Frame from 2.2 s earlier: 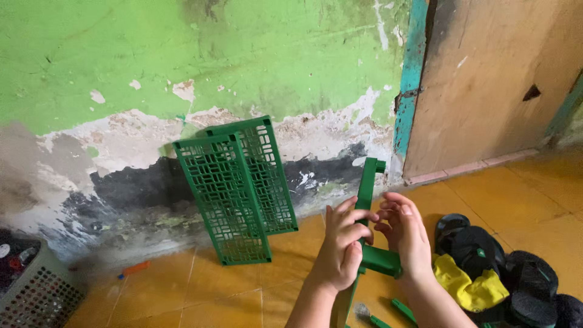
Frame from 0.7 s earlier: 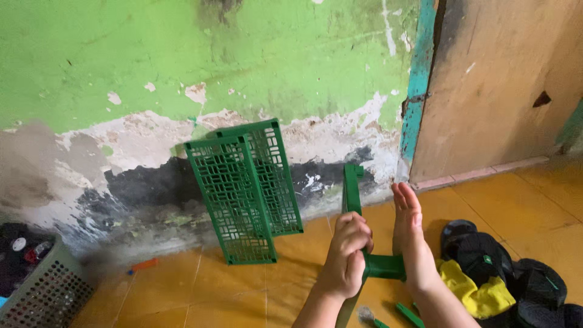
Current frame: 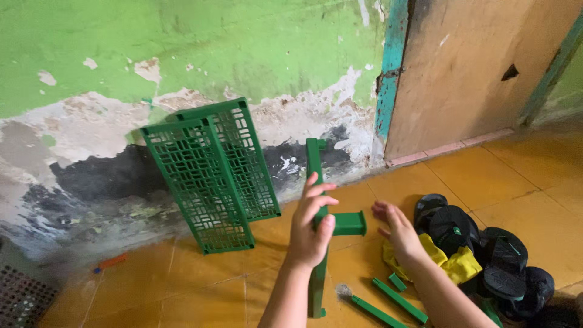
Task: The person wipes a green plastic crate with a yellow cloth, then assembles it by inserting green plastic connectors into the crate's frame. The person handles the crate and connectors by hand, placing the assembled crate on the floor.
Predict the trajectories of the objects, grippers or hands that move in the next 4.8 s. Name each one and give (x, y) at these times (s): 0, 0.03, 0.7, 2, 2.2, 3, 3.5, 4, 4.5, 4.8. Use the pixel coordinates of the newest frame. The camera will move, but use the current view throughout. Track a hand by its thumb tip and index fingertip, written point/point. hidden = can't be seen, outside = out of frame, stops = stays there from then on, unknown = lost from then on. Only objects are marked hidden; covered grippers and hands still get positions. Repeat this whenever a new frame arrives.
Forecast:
green plastic lattice panel: (317, 232) (317, 232) (325, 202) (310, 249) (306, 260) (306, 263) (307, 264) (305, 252) (317, 260) (320, 262)
short green plastic connector: (348, 223) (347, 224) (331, 226) (337, 232) (335, 239) (343, 261) (343, 274) (348, 282) hidden hidden
short green plastic connector: (397, 282) (397, 282) (396, 269) (387, 229) (380, 201) (358, 209) (345, 203) (335, 199) stops
left hand: (336, 216)/(336, 205) (333, 215)/(334, 204) (302, 206)/(315, 210) (313, 218)/(314, 223) (311, 228)/(309, 231) (317, 231)/(310, 227) (307, 224)/(304, 217) (301, 211)/(278, 176) (320, 219)/(305, 185) (324, 222)/(309, 187)
right hand: (391, 210)/(379, 206) (392, 215)/(382, 211) (382, 283)/(386, 274) (384, 234)/(389, 229) (375, 204)/(387, 192) (369, 192)/(358, 192) (356, 194)/(349, 195) stops

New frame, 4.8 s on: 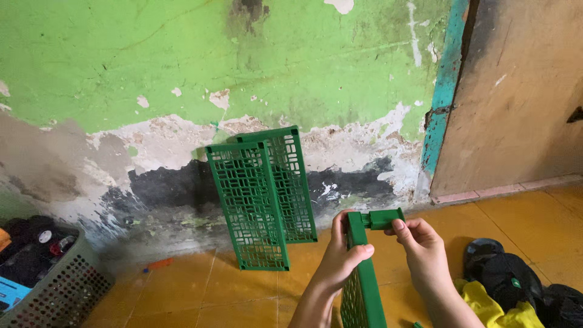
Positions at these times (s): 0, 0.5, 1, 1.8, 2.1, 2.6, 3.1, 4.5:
green plastic lattice panel: (360, 287) (356, 289) (329, 287) (248, 303) (242, 298) (233, 299) (228, 303) outside
short green plastic connector: (386, 219) (376, 222) (322, 218) (244, 234) (239, 240) (222, 246) (224, 248) (98, 296)
left hand: (368, 247)/(354, 212) (362, 250)/(350, 216) (307, 225)/(309, 218) (218, 237)/(227, 235) (215, 241)/(226, 238) (200, 246)/(218, 241) (200, 251)/(215, 246) (63, 307)/(83, 306)
right hand: (398, 225)/(395, 229) (385, 229)/(380, 234) (333, 220)/(331, 224) (261, 215)/(260, 211) (242, 190)/(232, 190) (213, 195)/(198, 202) (228, 182)/(211, 190) (86, 302)/(88, 298)

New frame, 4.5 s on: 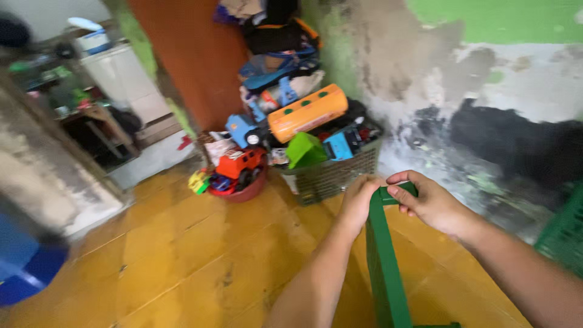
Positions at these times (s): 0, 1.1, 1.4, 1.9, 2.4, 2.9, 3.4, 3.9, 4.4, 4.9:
green plastic lattice panel: (386, 269) (289, 267) (288, 270) (273, 275) (256, 252) (267, 237) (338, 225) (315, 233) (345, 242) (354, 244)
short green plastic connector: (399, 192) (285, 191) (273, 187) (254, 192) hidden hidden hidden hidden hidden hidden
left hand: (376, 182)/(382, 190) (261, 196)/(259, 182) (268, 208)/(254, 175) (253, 215)/(239, 180) (111, 187)/(119, 177) (64, 261)/(53, 263) (309, 225)/(293, 204) (283, 219)/(285, 217) (311, 216)/(288, 190) (320, 215)/(307, 200)
right hand: (392, 191)/(389, 187) (292, 205)/(286, 169) (284, 202)/(275, 170) (264, 206)/(254, 170) (304, 223)/(305, 209) (319, 180)/(319, 167) (305, 206)/(299, 192) (320, 184)/(303, 156) (349, 185)/(338, 170) (364, 193)/(354, 178)

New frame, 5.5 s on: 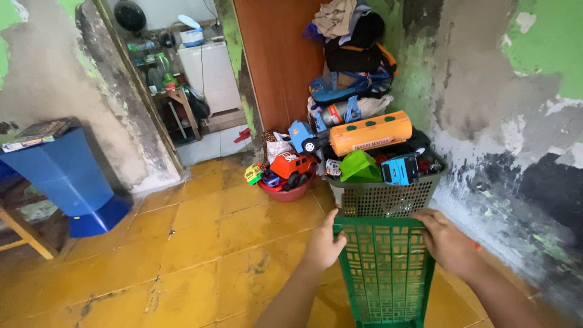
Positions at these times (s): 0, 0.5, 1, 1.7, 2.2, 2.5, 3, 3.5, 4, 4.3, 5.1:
green plastic lattice panel: (386, 272) (376, 265) (371, 279) (364, 274) (358, 279) (360, 265) (356, 274) (381, 281) (387, 277) (388, 263) (442, 224)
left hand: (342, 234)/(334, 209) (320, 234)/(314, 211) (369, 246)/(369, 216) (370, 239)/(362, 214) (356, 234)/(355, 225) (353, 230)/(354, 219) (339, 219)/(338, 204) (392, 228)/(389, 219) (404, 207)/(404, 208) (405, 202)/(400, 195) (399, 163)/(385, 167)
right hand: (421, 233)/(411, 214) (413, 235)/(411, 217) (393, 244)/(392, 229) (389, 235)/(390, 230) (386, 236)/(387, 227) (394, 231)/(393, 230) (424, 220)/(424, 220) (397, 220)/(399, 205) (416, 223)/(417, 207) (428, 254)/(426, 240) (469, 264)/(471, 253)

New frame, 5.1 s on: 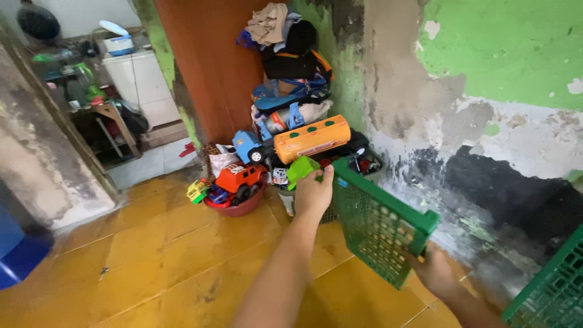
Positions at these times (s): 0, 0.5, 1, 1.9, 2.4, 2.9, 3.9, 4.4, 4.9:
green plastic lattice panel: (378, 223) (436, 219) (457, 219) (456, 208) (484, 210) (493, 208) (491, 192) stops
green plastic lattice panel: (554, 290) (554, 290) (554, 290) (554, 290) (554, 290) (554, 290) outside outside (505, 258)
left hand: (332, 169)/(321, 173) (400, 212)/(387, 187) (425, 216)/(419, 187) (429, 210)/(427, 180) (410, 207)/(409, 179) (422, 222)/(424, 194) (436, 229)/(441, 199) (449, 233)/(454, 200) (468, 213)/(458, 184)
right hand: (406, 256)/(408, 245) (456, 245)/(464, 245) (482, 244)/(490, 242) (481, 212)/(517, 195) (522, 204)/(536, 204) (552, 206)/(578, 199) outside (557, 202)/(574, 190) (472, 204)/(477, 188)

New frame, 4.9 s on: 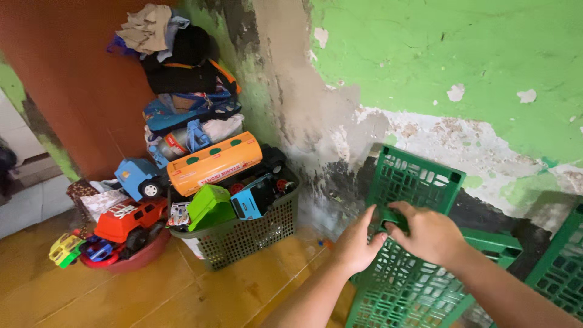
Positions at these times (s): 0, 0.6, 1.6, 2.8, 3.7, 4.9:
green plastic lattice panel: (424, 287) (383, 299) (357, 301) (391, 303) outside (423, 324)
left hand: (385, 235)/(372, 203) (363, 248)/(351, 225) (377, 247)/(359, 221) (355, 290)/(347, 276) (395, 305)/(389, 270) (381, 259)/(370, 226)
right hand: (387, 227)/(390, 206) (360, 229)/(363, 215) (391, 241)/(394, 221) (431, 308)/(434, 286) (486, 261)/(471, 257) (454, 300)/(472, 285)

